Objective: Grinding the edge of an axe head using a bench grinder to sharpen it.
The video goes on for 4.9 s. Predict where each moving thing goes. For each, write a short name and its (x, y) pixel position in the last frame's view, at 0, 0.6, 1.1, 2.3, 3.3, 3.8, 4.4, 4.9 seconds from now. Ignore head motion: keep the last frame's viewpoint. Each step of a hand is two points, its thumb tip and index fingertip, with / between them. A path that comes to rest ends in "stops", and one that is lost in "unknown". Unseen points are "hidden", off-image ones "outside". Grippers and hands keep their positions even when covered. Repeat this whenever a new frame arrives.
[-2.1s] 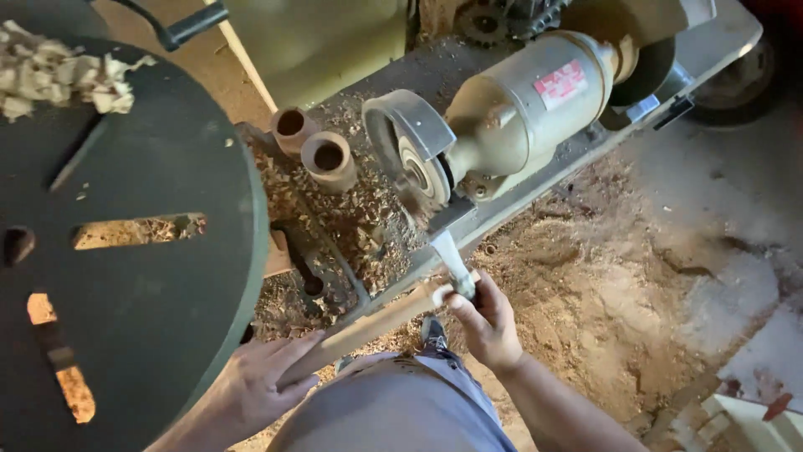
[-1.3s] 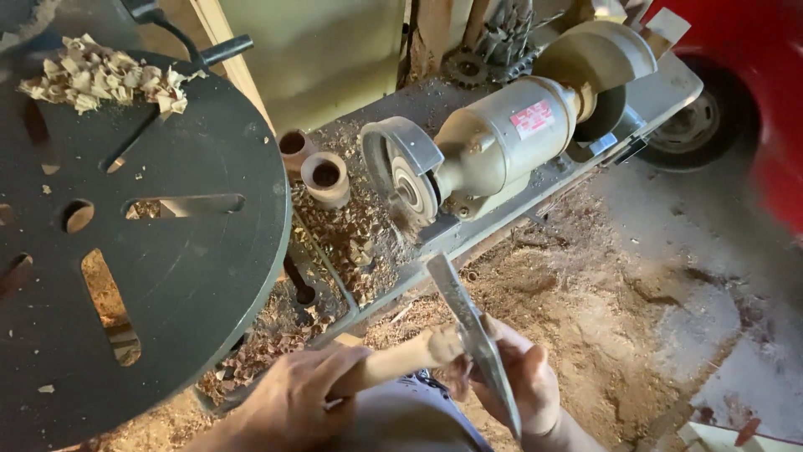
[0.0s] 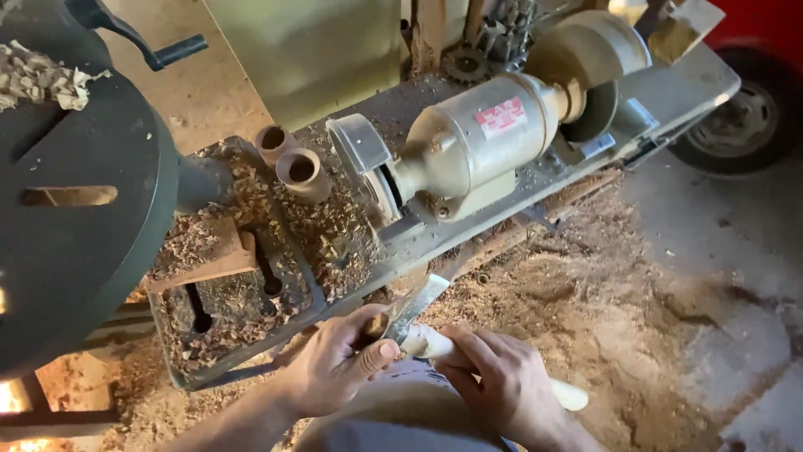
wooden-handled axe with narrow steel head: (449, 350) (386, 441) outside (493, 285) (493, 219) (496, 219) (493, 222) (483, 232)
left hand: (395, 344)/(397, 347) (314, 426)/(328, 408) outside/(285, 450) (413, 293)/(426, 307) (422, 255)/(440, 260) (424, 252)/(441, 263) (417, 254)/(438, 270) (409, 261)/(429, 271)
right hand: (444, 357)/(444, 333) (368, 448)/(382, 412) outside/(345, 434) (602, 296)/(586, 277) (578, 183)/(571, 172) (578, 192)/(567, 173) (575, 191)/(561, 179) (555, 188)/(561, 212)

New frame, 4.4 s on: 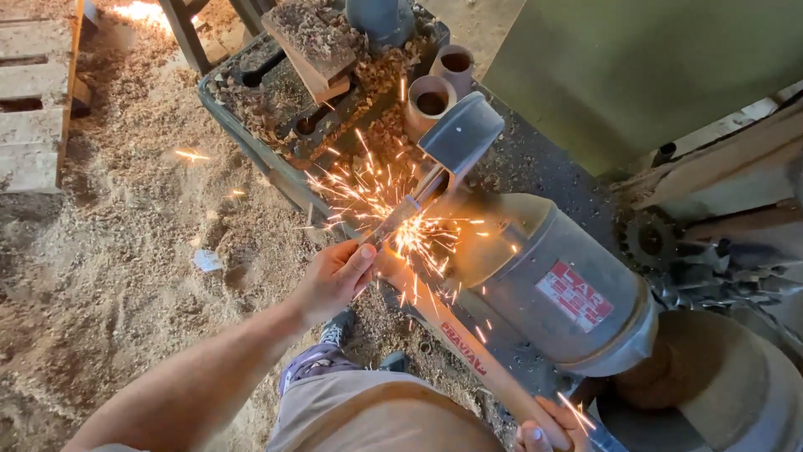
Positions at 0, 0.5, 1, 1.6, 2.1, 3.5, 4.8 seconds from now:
right hand: (530, 419)/(543, 397) (538, 394)/(512, 409) (537, 402)/(506, 416) (533, 411)/(515, 426) (520, 421)/(532, 408) (523, 407)/(523, 400) (526, 429)/(530, 416)

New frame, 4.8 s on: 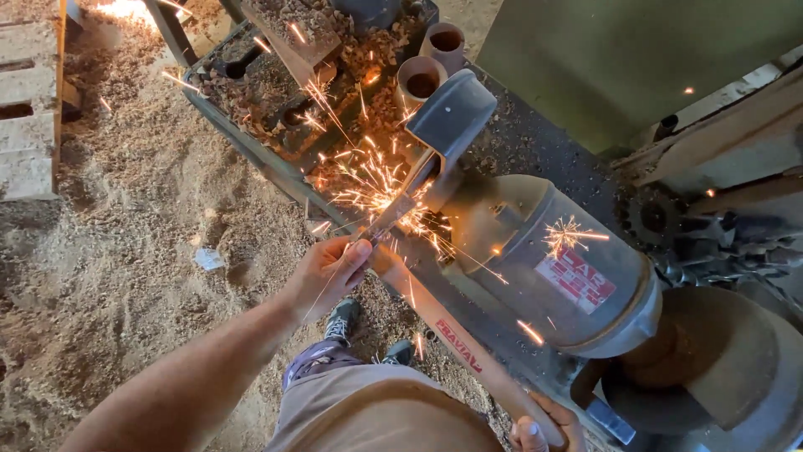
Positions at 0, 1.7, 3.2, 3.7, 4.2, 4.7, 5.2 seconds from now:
wooden-handled axe with narrow steel head: (443, 324) (440, 365) (68, 418) (273, 377) (427, 338) (439, 325) (440, 319)
left hand: (366, 247)/(363, 268) (383, 300)/(370, 297) (49, 369)/(50, 275) (207, 293)/(243, 268) (356, 257)/(365, 261) (365, 253)/(369, 258) (368, 245)/(370, 251)

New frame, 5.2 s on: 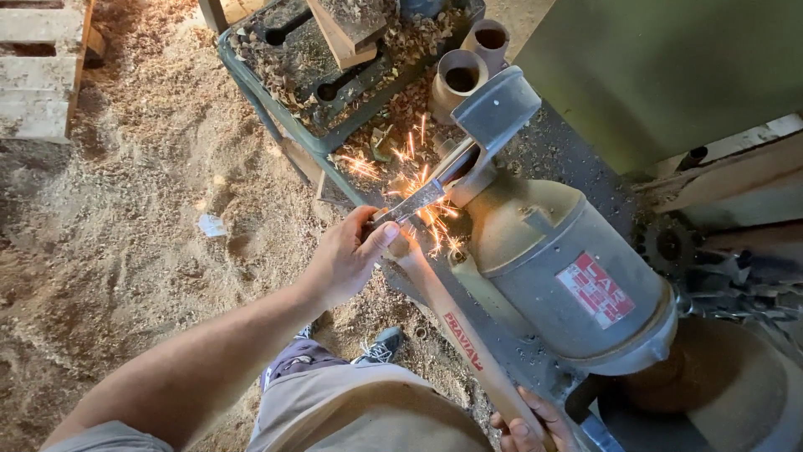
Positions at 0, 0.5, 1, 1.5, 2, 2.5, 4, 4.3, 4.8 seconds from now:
wooden-handled axe with narrow steel head: (449, 313) (445, 307) (443, 304) (440, 303) (439, 303) (442, 312) (439, 309) (437, 304) (435, 302)
right hand: (512, 427)/(517, 391) (511, 417)/(518, 386) (512, 413)/(516, 383) (510, 412)/(515, 381) (508, 412)/(511, 382) (509, 423)/(510, 392) (507, 415)/(506, 388) (510, 421)/(508, 385) (502, 407)/(505, 381)

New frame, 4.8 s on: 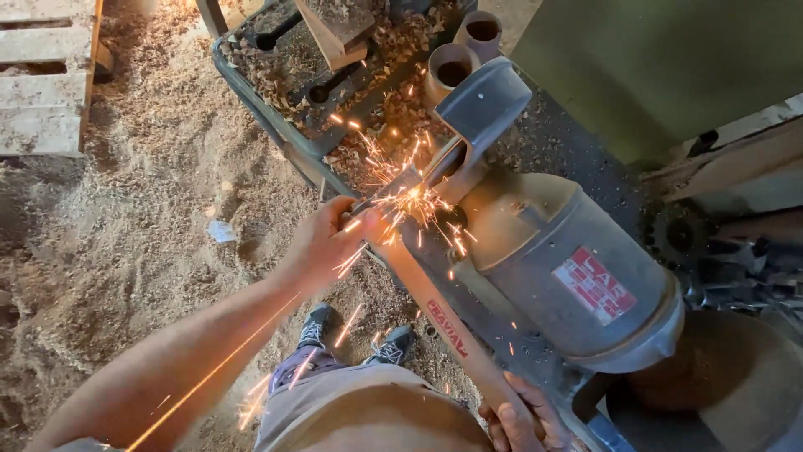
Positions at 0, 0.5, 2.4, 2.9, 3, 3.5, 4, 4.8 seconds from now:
wooden-handled axe with narrow steel head: (432, 300) (432, 305) (34, 332) outside outside (31, 229) (201, 358) (196, 204)
left hand: (372, 215)/(368, 227) (376, 221)/(375, 234) outside/(18, 200) outside outside (25, 264)/(76, 245) (150, 400)/(145, 372) (163, 215)/(171, 184)

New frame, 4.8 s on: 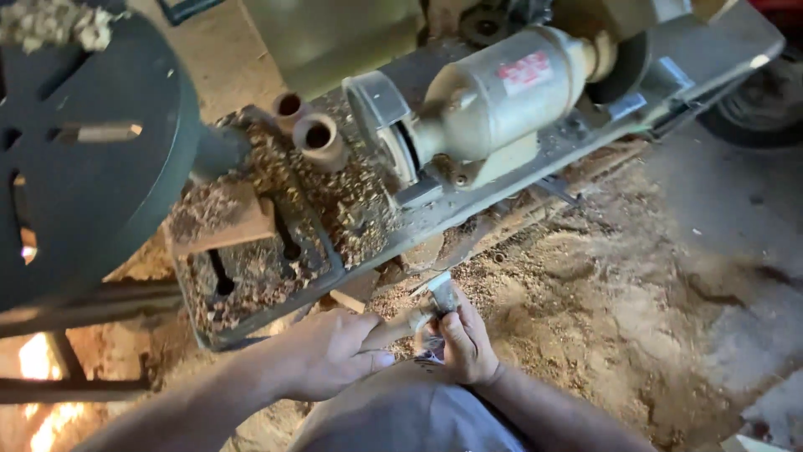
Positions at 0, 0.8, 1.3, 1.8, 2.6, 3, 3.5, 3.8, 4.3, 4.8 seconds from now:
wooden-handled axe with narrow steel head: (383, 335) (357, 247) (353, 246) (348, 242) (352, 243) (352, 245) (356, 245) stops
left hand: (388, 358)/(359, 354) (306, 280)/(288, 274) (303, 273)/(281, 277) (301, 267)/(281, 270) (304, 272)/(280, 281) (304, 275)/(282, 284) (309, 274)/(283, 283) (310, 271)/(287, 276) (312, 265)/(289, 269) (311, 267)/(284, 274)
right hand: (449, 316)/(429, 314) (430, 229)/(416, 248) (427, 227)/(418, 244) (422, 218)/(415, 245) (421, 214)/(413, 240) (421, 215)/(411, 239) (426, 215)/(410, 236) (430, 213)/(410, 237) (429, 210)/(427, 243) (432, 218)/(423, 238)

